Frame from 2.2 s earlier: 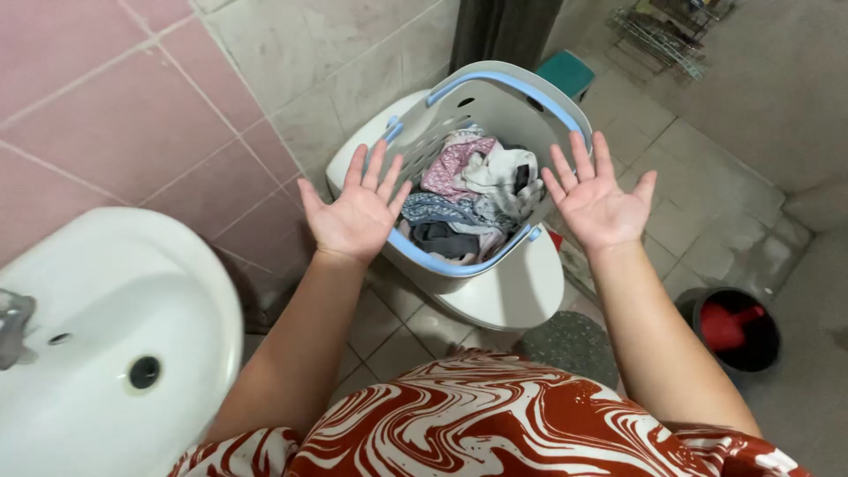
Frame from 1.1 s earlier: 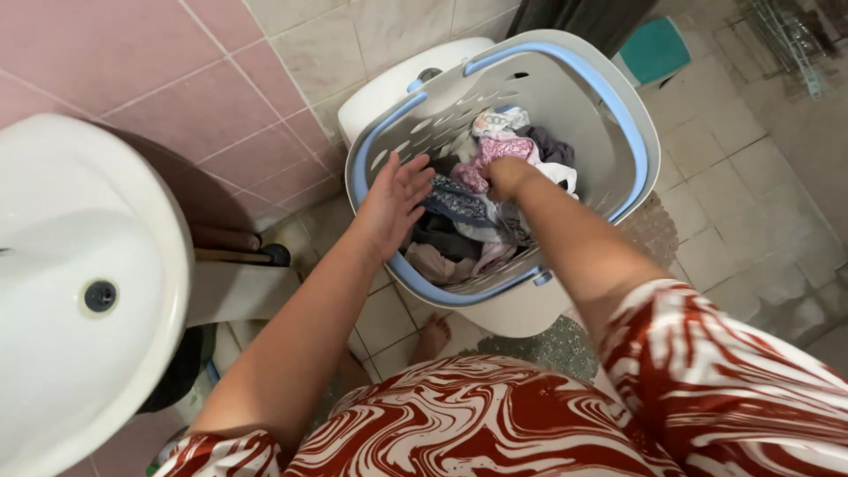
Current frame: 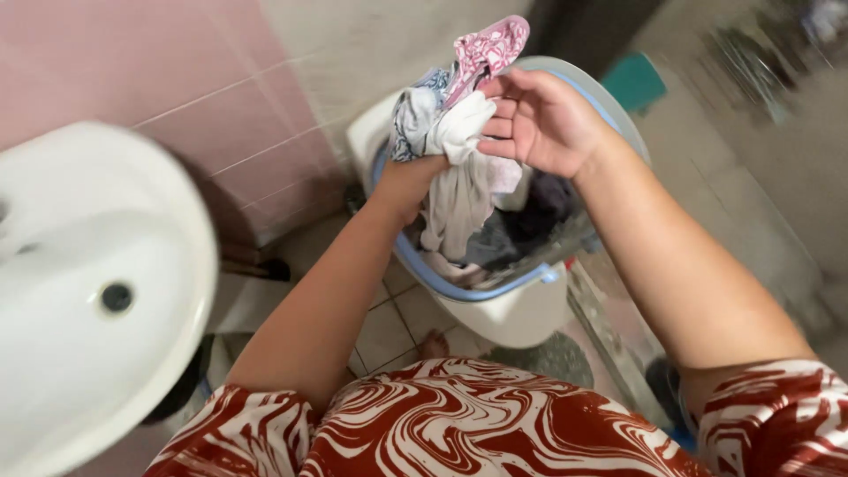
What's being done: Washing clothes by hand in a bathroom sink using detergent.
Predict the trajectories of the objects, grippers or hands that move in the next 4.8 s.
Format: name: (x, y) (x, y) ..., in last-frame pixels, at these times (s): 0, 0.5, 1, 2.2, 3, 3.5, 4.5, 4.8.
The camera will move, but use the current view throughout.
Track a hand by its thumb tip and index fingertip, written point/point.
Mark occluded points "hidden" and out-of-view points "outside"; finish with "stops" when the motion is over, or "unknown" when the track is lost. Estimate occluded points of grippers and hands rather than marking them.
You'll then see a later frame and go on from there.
bunch of pink, blue-patterned and white underwear: (453, 122) (109, 183) (193, 254) stops
chrome tap knob: hidden outside (85, 144) (101, 157) stops
left hand: (456, 155)/(450, 130) (163, 234)/(131, 193) (165, 261)/(147, 237) (223, 270)/(235, 259) (460, 110)/(518, 119) (471, 98)/(511, 101) (510, 123)/(524, 131) (520, 137)/(522, 144)
right hand: (514, 72)/(485, 91) (179, 131)/(168, 158) (114, 142)/(136, 118) (306, 109)/(289, 138) (719, 132)/(628, 117) (749, 136)/(682, 107) (681, 112)/(629, 120) (626, 102)/(599, 114)

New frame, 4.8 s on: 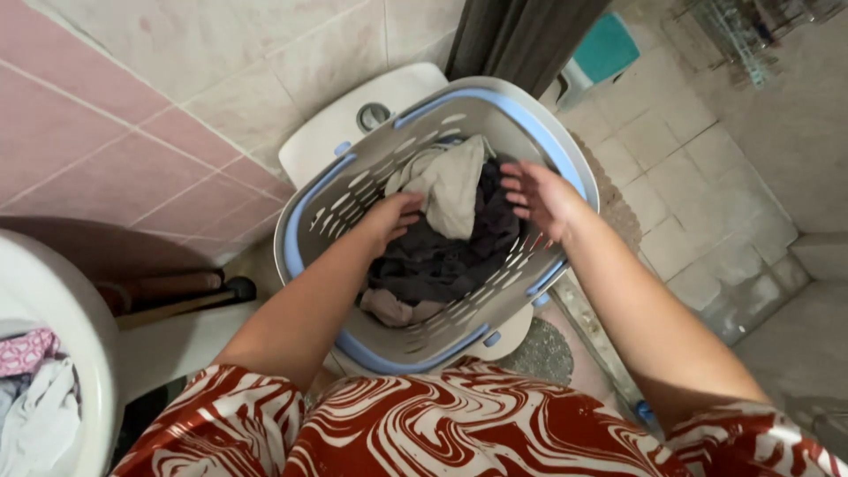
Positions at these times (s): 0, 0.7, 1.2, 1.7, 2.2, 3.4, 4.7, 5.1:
bunch of dark purple and grey garments: (450, 258) (463, 249) (438, 235) (434, 234) (367, 213) (143, 324) outside outside
left hand: (414, 197)/(423, 197) (412, 287)/(427, 243) (384, 235)/(385, 213) (427, 230)/(409, 151) (301, 218)/(294, 185) (230, 335)/(178, 246) (203, 288)/(243, 254) (442, 203)/(478, 211)
right hand: (524, 163)/(500, 169) (487, 227)/(484, 184) (492, 194)/(494, 179) (436, 180)/(425, 158) (437, 239)/(434, 236) (68, 282)/(29, 246) (417, 212)/(366, 206) (639, 249)/(579, 221)

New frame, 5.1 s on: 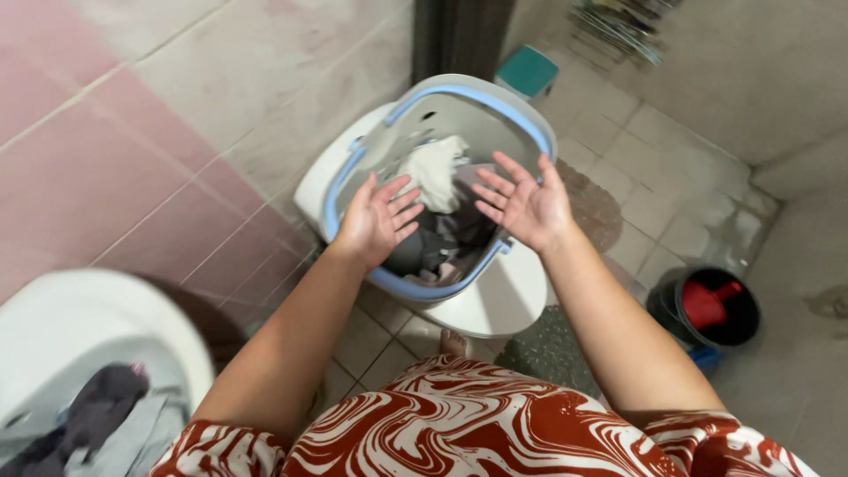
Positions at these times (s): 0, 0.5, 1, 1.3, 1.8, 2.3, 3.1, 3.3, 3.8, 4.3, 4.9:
bunch of lilac and grey bras: (450, 219) (450, 219) (450, 219) (450, 219) (417, 255) (464, 136) (277, 142) (267, 158) (308, 170) (309, 168) (280, 169)
cream towel: (435, 170) (435, 170) (435, 170) (410, 194) (412, 199) (451, 10) (452, 152) (431, 191) (406, 171) (406, 171) (468, 182)
bunch of royal blue and white garments: hidden hidden hidden hidden hidden (430, 221) (430, 221) (430, 221) hidden hidden (398, 96)
left hand: (373, 175)/(411, 178) (399, 162)/(438, 169) (360, 208)/(362, 216) (392, 271)/(387, 232) (384, 248)/(376, 237) (316, 185)/(326, 162) (211, 174)/(220, 144) (239, 176)/(224, 156) (300, 232)/(278, 204) (302, 227)/(284, 200) (217, 182)/(206, 166)
right hand: (544, 152)/(494, 154) (547, 121)/(491, 130) (436, 156)/(433, 162) (447, 219)/(410, 189) (449, 221)/(430, 183) (549, 31)/(514, 25) (503, 132)/(515, 120) (469, 188)/(475, 179) (378, 198)/(372, 187) (386, 209)/(371, 197) (432, 77)/(441, 67)

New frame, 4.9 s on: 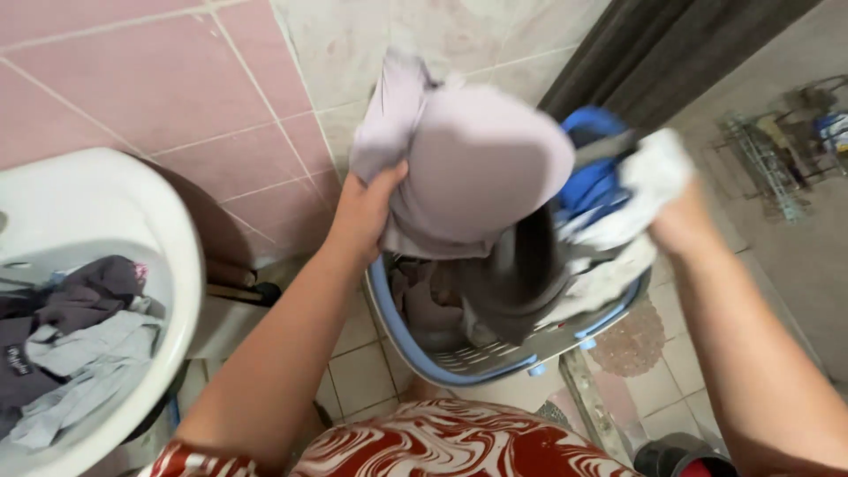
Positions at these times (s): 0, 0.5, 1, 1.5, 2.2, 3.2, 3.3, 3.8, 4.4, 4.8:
bunch of lilac and grey bras: (477, 192) (183, 205) (149, 298) (271, 285) (215, 265) stops
cream towel: (603, 278) (501, 272) (439, 286) (486, 277) (322, 126) (149, 276) (164, 250) stops
bunch of royal blue and white garments: (603, 179) (485, 153) (232, 191) (202, 184) stops
pale blue patterned garment: (528, 223) (528, 223) (528, 223) (528, 223) (528, 223) (528, 223) (528, 223) (528, 223) (514, 198) (547, 115)
left hand: (403, 167)/(391, 144) outside (87, 301)/(84, 286) (241, 283)/(247, 242) (62, 197)/(45, 132) (270, 268)/(236, 249) (343, 242)/(322, 219) (487, 187)/(490, 157) (468, 174)/(481, 155) (497, 169)/(485, 121)
right hand: (626, 170)/(636, 165) (405, 207)/(407, 166) (315, 240)/(277, 193) (419, 301)/(432, 219) (290, 48)/(298, 35) (526, 155)/(512, 164) (581, 169)/(564, 177) (531, 215)/(524, 196) (523, 208)/(501, 197) (560, 122)/(527, 118)

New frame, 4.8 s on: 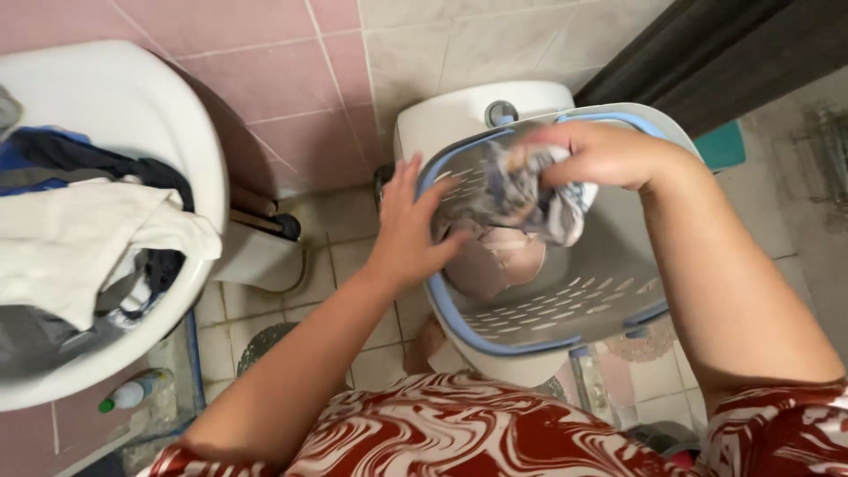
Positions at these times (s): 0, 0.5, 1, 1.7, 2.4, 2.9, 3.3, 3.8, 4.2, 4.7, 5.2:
bunch of lilac and grey bras: (40, 342) (40, 342) (40, 342) (26, 348) outside (52, 276) outside (46, 247) (479, 251) (569, 310) (486, 383)
cream towel: (86, 241) (86, 241) (182, 178) (75, 185) stops
pale blue patterned garment: (530, 192) (194, 153) outside outside (6, 285) (48, 302) (15, 261) (85, 348) (9, 342) stops
left hand: (459, 237)/(453, 180) (196, 186)/(176, 151) outside outside (129, 330)/(89, 244) (60, 287)/(26, 266) (28, 275)/(10, 253) (67, 266)/(50, 228) (343, 298)/(360, 253) (496, 261)/(510, 248) (273, 243)/(338, 223)
right hand: (550, 196)/(512, 178) (344, 162)/(332, 138) (242, 215)/(218, 204) (203, 242)/(184, 233) (42, 201)/outside (157, 276)/(103, 254) (39, 179)/outside (328, 75)/(352, 76) (621, 228)/(661, 163) (648, 293)/(648, 274) (545, 228)/(482, 215)

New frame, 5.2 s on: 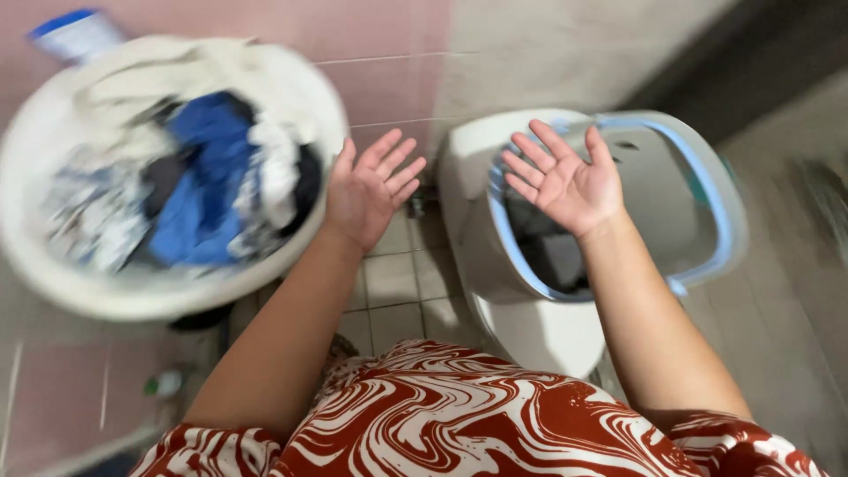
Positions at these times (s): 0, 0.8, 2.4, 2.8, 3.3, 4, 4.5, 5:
cream towel: (152, 86) (152, 86) hidden (653, 177) (567, 230) stops
bunch of royal blue and white garments: (215, 179) (261, 218) (256, 251) (256, 251) (256, 251) (256, 251) (256, 251) (242, 177)
pale blue patterned garment: (95, 212) (95, 212) (95, 212) (95, 212) (95, 212) (95, 212) (95, 212) (151, 231)
left hand: (347, 139)/(399, 131) (245, 243)/(221, 214) (415, 104)/(436, 91) (512, 110)/(562, 120) (403, 122)/(474, 114) (52, 229)/(121, 161) (308, 277)/(290, 201) (210, 194)/(220, 181)
right hand: (593, 126)/(532, 122) (321, 204)/(311, 166) unknown

